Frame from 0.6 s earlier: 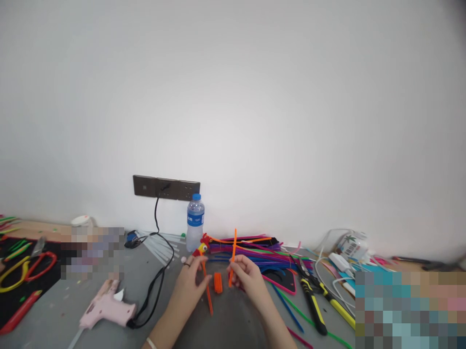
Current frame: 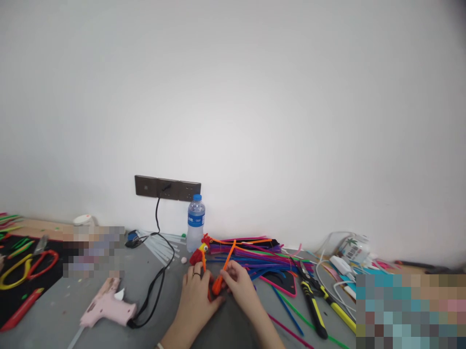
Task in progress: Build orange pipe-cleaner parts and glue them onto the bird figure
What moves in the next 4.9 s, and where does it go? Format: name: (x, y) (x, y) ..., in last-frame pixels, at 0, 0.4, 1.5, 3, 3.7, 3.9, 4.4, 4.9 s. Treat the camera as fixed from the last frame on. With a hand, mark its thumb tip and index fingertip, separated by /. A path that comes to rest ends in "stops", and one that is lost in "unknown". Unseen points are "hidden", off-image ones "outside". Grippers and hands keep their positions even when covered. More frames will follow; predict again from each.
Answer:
orange pipe cleaner: (227, 262) (243, 259) (235, 267) (233, 277) (234, 282) (235, 283) (233, 277) (227, 269)
folded orange pipe-cleaner bundle: (217, 285) (214, 278) (216, 272) (221, 283) (222, 289) (223, 293) (221, 283) (218, 297)
left hand: (218, 298)/(213, 285) (208, 280)/(211, 275) (211, 275)/(213, 261) (217, 282)/(216, 277) (217, 286)/(217, 280) (219, 288)/(218, 283) (218, 281)/(215, 255) (216, 277)/(220, 278)
right hand: (218, 268)/(227, 277) (234, 257)/(236, 265) (226, 265)/(229, 270) (233, 279)/(231, 284) (235, 284)/(230, 289) (237, 290)/(231, 294) (234, 275)/(233, 280) (225, 268)/(224, 269)

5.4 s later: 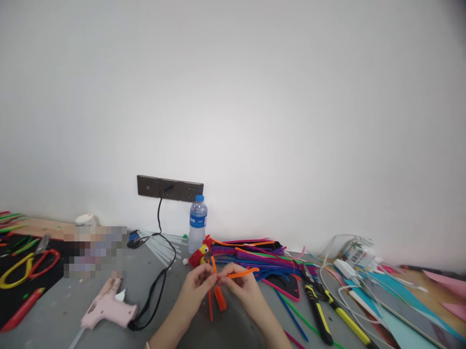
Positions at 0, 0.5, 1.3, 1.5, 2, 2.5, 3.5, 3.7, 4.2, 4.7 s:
orange pipe cleaner: (224, 276) (232, 281) (234, 275) (230, 273) (219, 274) (220, 275) (225, 271) (224, 272) (216, 276) (217, 275)
left hand: (219, 273)/(217, 282) (234, 308)/(226, 310) (227, 288)/(223, 280) (221, 280)/(217, 276) (213, 271)/(213, 266) (212, 270)/(204, 268) (218, 274)/(213, 272) (214, 268)/(214, 272) (214, 270)/(214, 275) (215, 271)/(215, 277)
right hand: (221, 277)/(220, 279) (229, 288)/(228, 284) (234, 273)/(240, 273) (229, 272)/(235, 273) (216, 271)/(220, 278) (218, 274)/(222, 278) (227, 268)/(231, 269) (226, 270)/(225, 276) (220, 278)/(216, 282) (218, 278)/(219, 279)

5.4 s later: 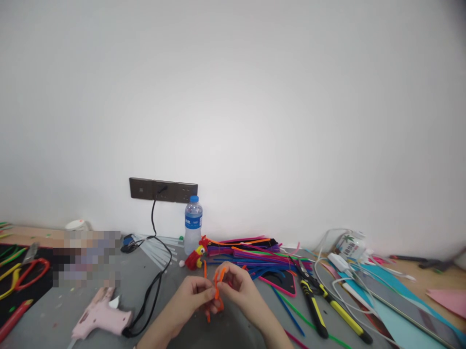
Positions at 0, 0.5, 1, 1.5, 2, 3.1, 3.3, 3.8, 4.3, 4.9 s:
orange pipe cleaner: (218, 283) (222, 279) (219, 279) (219, 279) (219, 281) (222, 290) (223, 301) (215, 275) (209, 267) (210, 271)
left hand: (221, 287)/(219, 301) (223, 284)/(220, 298) (223, 287)/(213, 299) (222, 285)/(220, 290) (220, 282)/(219, 289) (220, 293)/(218, 296) (220, 304)/(219, 306) (219, 282)/(215, 282) (211, 272)/(208, 274) (213, 276)/(211, 276)
right hand: (216, 283)/(219, 283) (221, 276)/(228, 275) (219, 277)/(221, 275) (218, 277)/(221, 281) (221, 273)/(222, 281) (228, 279)/(227, 287) (228, 284)/(227, 294) (218, 270)/(220, 276) (218, 272)/(213, 269) (213, 271)/(212, 270)

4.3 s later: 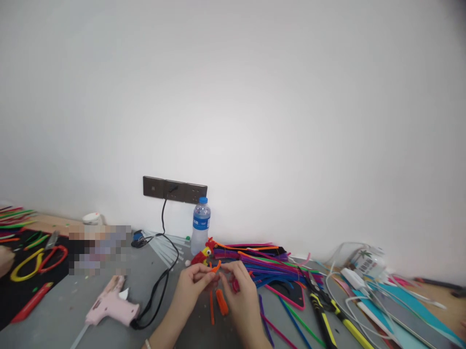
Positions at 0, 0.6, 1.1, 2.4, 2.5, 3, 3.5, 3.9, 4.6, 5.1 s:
orange pipe cleaner: (216, 269) (216, 273) (216, 271) (217, 273) (220, 278) (223, 282) (218, 277) stops
left hand: (217, 273)/(213, 276) (219, 278)/(217, 278) (219, 276)/(218, 278) (217, 282)/(216, 285) (219, 283)/(217, 285) (220, 286)/(221, 290) (217, 279)/(218, 283) (219, 280)/(220, 284) stops
right hand: (223, 275)/(219, 271) (219, 273)/(218, 272) (221, 272)/(221, 269) (220, 277)/(220, 268) (224, 275)/(223, 263) (225, 275)/(227, 266) (221, 275)/(218, 272) stops

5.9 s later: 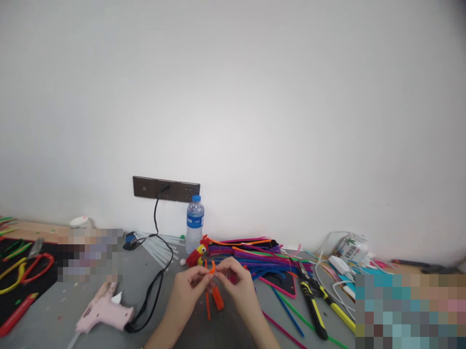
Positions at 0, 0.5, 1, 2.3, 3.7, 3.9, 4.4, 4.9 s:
left hand: (215, 275)/(215, 280) (214, 277)/(216, 283) (215, 278)/(219, 289) (214, 276)/(220, 288) (210, 276)/(211, 277) (209, 275)/(210, 278) (212, 274)/(210, 274) (210, 271)/(209, 269)
right hand: (216, 273)/(217, 273) (214, 274)/(213, 272) (219, 271)/(216, 260) (215, 274)/(214, 269) (217, 271)/(216, 272) (217, 271)/(216, 271) (216, 271)/(216, 276) (215, 275)/(216, 280)

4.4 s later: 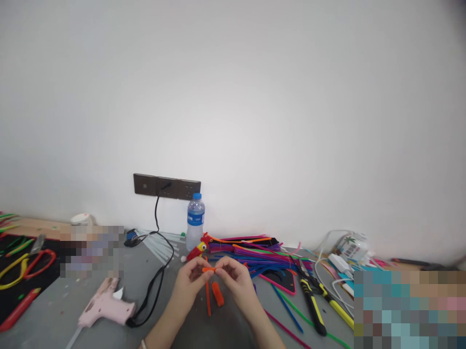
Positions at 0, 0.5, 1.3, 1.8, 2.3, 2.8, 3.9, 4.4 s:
orange pipe cleaner: (208, 269) (205, 264) (198, 256) (205, 270) (208, 275) (206, 270) (216, 282) (214, 283)
orange pipe cleaner: (208, 291) (208, 291) (210, 273) (230, 278) (225, 274) (236, 254) (226, 258) (225, 259)
red pipe-cleaner bird figure: (197, 251) (197, 251) (197, 251) (207, 260) (203, 253) stops
left hand: (213, 270)/(210, 271) (211, 267)/(210, 266) (203, 259)/(198, 260) (208, 264)/(203, 266) (214, 275)/(209, 262) (211, 269)/(201, 268) (220, 278)/(213, 281) (220, 278)/(212, 281)
right hand: (217, 268)/(217, 272) (216, 272)/(216, 277) (219, 286)/(217, 288) (231, 279)/(230, 273) (228, 283)/(226, 282) (231, 261)/(232, 265) (218, 269)/(222, 273) (216, 272)/(218, 274)

